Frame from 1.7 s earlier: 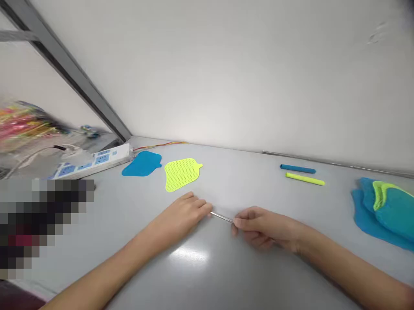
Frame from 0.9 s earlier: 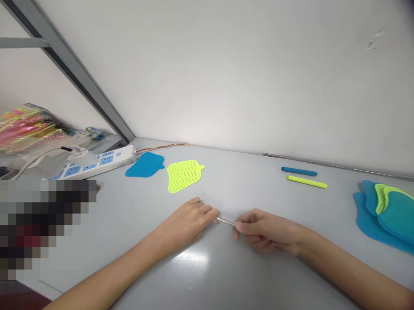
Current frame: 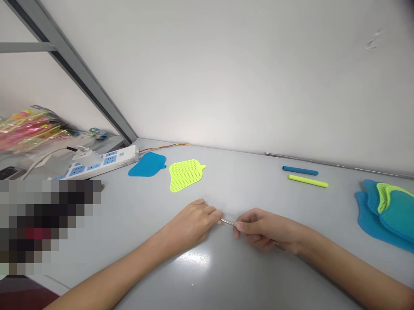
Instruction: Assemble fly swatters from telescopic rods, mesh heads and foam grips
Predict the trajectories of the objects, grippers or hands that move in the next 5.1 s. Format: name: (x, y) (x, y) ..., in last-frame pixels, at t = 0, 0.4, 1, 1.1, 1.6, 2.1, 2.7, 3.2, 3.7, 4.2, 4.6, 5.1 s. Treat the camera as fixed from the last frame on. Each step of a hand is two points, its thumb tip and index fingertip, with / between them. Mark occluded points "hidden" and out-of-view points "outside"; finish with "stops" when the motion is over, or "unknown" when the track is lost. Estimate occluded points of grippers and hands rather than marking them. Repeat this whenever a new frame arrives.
left hand: (214, 220)/(213, 228) (216, 218)/(213, 227) (214, 220)/(212, 229) (214, 222)/(212, 230) (216, 223)/(214, 231) (221, 219)/(216, 226) (216, 219)/(205, 224) (219, 215)/(208, 224) (220, 217)/(210, 227) (225, 219)/(214, 230) stops

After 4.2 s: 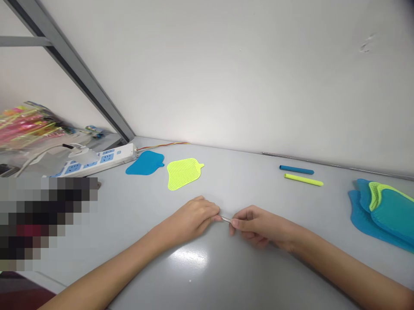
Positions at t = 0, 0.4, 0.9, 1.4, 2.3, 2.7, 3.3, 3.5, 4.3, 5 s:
left hand: (222, 217)/(211, 227) (222, 216)/(212, 226) (222, 216)/(212, 226) (223, 216)/(216, 228) (225, 219)/(219, 232) (226, 219)/(220, 232) (222, 215)/(212, 228) (216, 210)/(205, 222) stops

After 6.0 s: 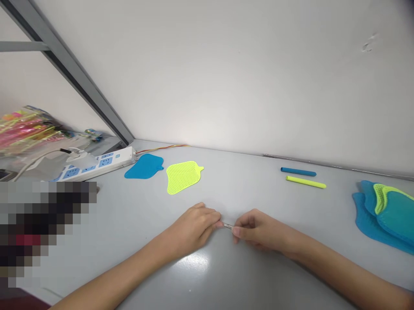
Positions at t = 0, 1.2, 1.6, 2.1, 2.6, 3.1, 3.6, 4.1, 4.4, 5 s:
left hand: (222, 222)/(212, 235) (223, 224)/(213, 236) (223, 223)/(214, 237) (223, 223)/(214, 237) (221, 220)/(215, 234) (217, 217)/(207, 230) (216, 216)/(203, 227) (216, 219)/(204, 228) (216, 221)/(208, 229) (218, 223)/(211, 233)

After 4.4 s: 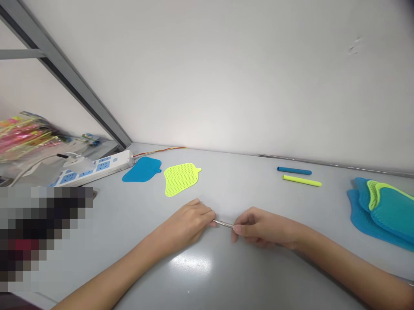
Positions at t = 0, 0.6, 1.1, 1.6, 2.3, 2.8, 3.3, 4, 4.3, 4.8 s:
silver telescopic metal rod: (228, 226) (228, 226) (227, 224) (227, 227) (232, 210) (234, 208) (234, 208) (235, 204) (236, 203) (235, 207)
left hand: (214, 222)/(207, 230) (216, 224)/(209, 233) (215, 221)/(210, 232) (224, 232)/(225, 236) (198, 197)/(189, 203) (191, 192)/(183, 203) (191, 191)/(184, 202) (186, 187)/(187, 187) (183, 180)/(180, 179) (181, 172)/(189, 181)
right hand: (236, 229)/(237, 244) (233, 230)/(236, 245) (232, 227)/(234, 243) (232, 229)/(230, 244) (242, 211)/(237, 226) (244, 211)/(242, 225) (246, 209)/(242, 225) (246, 207)/(242, 222) (247, 206)/(243, 222) (243, 210)/(241, 226)

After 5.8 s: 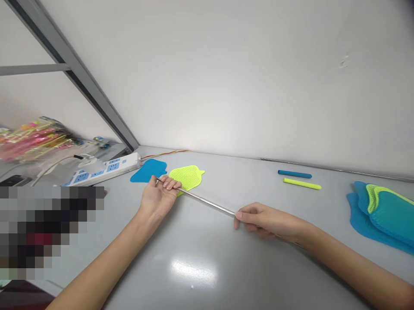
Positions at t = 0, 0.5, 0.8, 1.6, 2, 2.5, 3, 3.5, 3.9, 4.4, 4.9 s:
left hand: (157, 176)/(160, 181) (158, 176)/(157, 185) (157, 179)/(156, 186) (157, 184)/(157, 195) (160, 185)/(158, 197) (161, 185)/(158, 198) (163, 186)/(159, 199) (165, 186)/(161, 199) (167, 183)/(162, 195) (168, 181)/(162, 192) (168, 182)/(162, 191)

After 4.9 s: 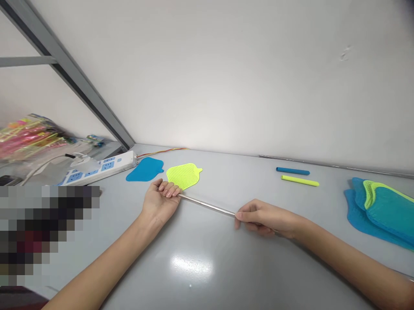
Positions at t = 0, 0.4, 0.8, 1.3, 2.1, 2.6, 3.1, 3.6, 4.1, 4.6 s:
left hand: (165, 180)/(159, 190) (166, 180)/(159, 190) (166, 180)/(159, 190) (166, 186)/(159, 198) (171, 191)/(164, 203) (173, 192)/(166, 204) (174, 193)/(167, 204) (176, 194)/(169, 206) (183, 192)/(177, 206) (177, 184)/(170, 195)

